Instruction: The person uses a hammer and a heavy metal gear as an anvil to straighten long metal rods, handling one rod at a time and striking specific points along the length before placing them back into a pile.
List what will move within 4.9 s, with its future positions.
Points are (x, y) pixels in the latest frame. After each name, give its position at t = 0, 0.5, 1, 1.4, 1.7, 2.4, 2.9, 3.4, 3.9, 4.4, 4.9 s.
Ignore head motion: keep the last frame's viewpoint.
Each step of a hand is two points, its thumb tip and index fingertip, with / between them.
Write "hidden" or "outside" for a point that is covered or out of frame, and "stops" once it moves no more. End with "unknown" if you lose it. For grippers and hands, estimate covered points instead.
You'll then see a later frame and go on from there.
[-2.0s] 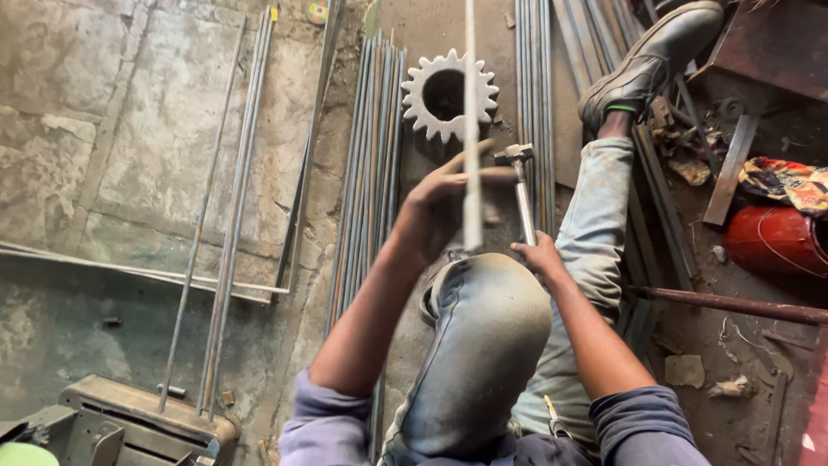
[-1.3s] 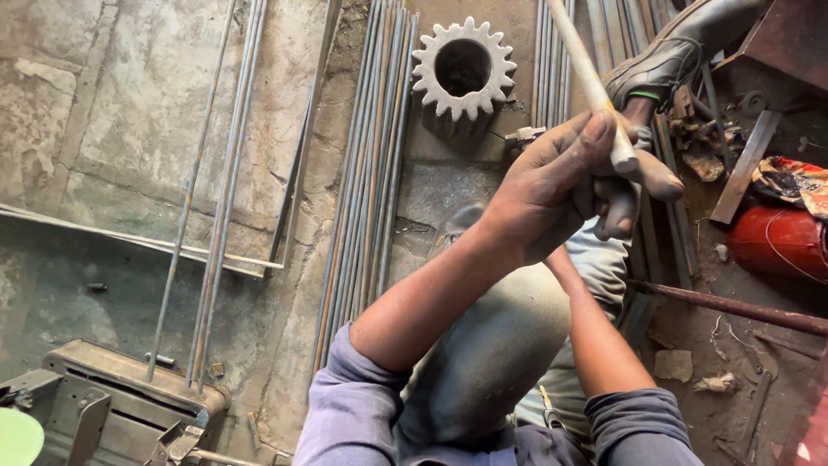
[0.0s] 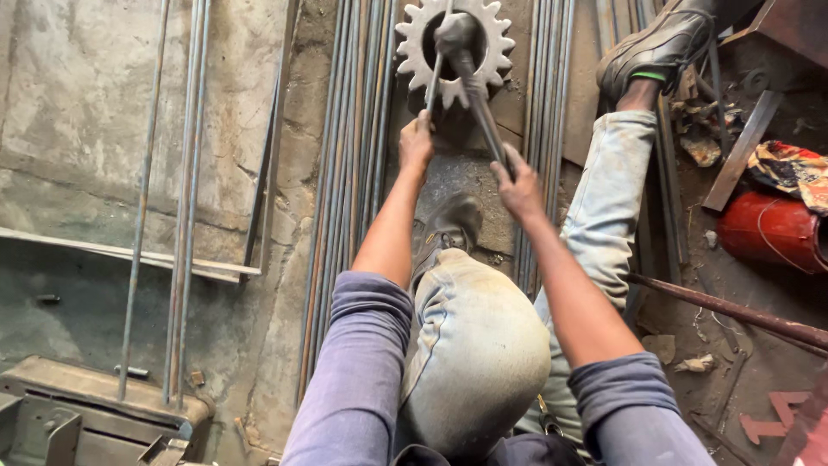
metal-handled hammer: (476, 97) (509, 135) (515, 147) (498, 93) (523, 179) (545, 46) (499, 123) (486, 107) (500, 118) (575, 109) (504, 90)
long thin metal rod: (442, 39) (436, 46) (514, 78) (617, 46) (510, 82) (440, 105) (439, 134) (573, 140) (533, 142) (447, 141) (430, 169)
left hand: (424, 110)/(430, 130) (413, 160)/(422, 170) (504, 182)/(524, 206) (607, 84)/(660, 118) (474, 121)/(521, 119) (405, 260)/(403, 252) (408, 278)/(417, 283) (564, 169)/(604, 192) (518, 174)/(563, 186) (394, 299)/(399, 311) (365, 370)/(371, 382)
right hand: (494, 163)/(501, 141) (523, 193)/(531, 180) (521, 198)/(529, 188) (514, 203)/(523, 199) (516, 217)/(520, 231) (533, 128)/(524, 138) (506, 197)/(520, 187) (508, 204)/(521, 196) (507, 210)/(518, 210) (545, 201)/(556, 214) (512, 161)/(524, 156)

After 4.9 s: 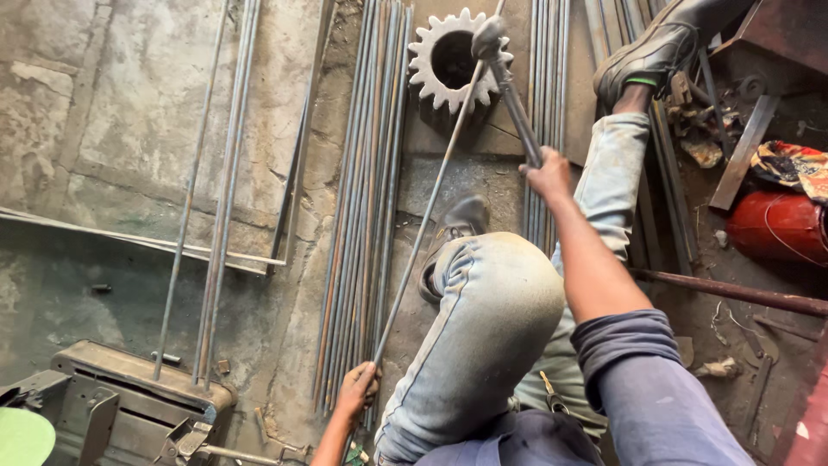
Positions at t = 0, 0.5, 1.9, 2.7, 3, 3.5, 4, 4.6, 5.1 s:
metal-handled hammer: (511, 101) (513, 147) (517, 154) (568, 119) (548, 50) (527, 126) (528, 164) (507, 118) (540, 161)
long thin metal rod: (442, 175) (446, 126) (614, 51) (474, 52) (473, 39) (465, 66) (466, 95) (580, 19) (464, 76)
left hand: (374, 364)/(379, 376) (407, 280)/(408, 271) (618, 112)/(661, 152) (439, 181)/(440, 188) (445, 141)/(447, 153) (441, 172)/(435, 175) (444, 201)/(459, 215) (572, 41)/(607, 70) (459, 166)/(461, 184)
right hand: (520, 166)/(531, 162) (526, 212)/(541, 201) (527, 228)/(541, 215) (545, 218)/(556, 211) (526, 144)/(541, 134) (537, 198)/(550, 181) (537, 221)/(551, 206) (536, 229)/(550, 202) (536, 231)/(545, 219)

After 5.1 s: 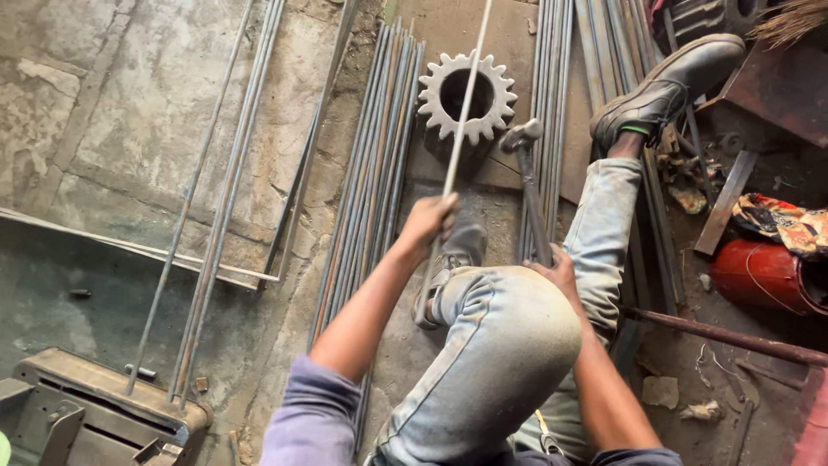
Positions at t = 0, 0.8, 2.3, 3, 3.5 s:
metal-handled hammer: (532, 194) (515, 118) (506, 190) (511, 200) (512, 216)
long thin metal rod: (466, 110) (445, 175) (349, 202) hidden hidden
left hand: (456, 194)/(457, 211) (383, 323)/(387, 339) (327, 352)/(317, 347) (360, 340)/(302, 335) (363, 345)/(301, 331)
right hand: (526, 262)/(535, 250) (518, 186)/(529, 184) (529, 237)/(533, 237) (516, 250)/(526, 250) (505, 267)/(513, 271)

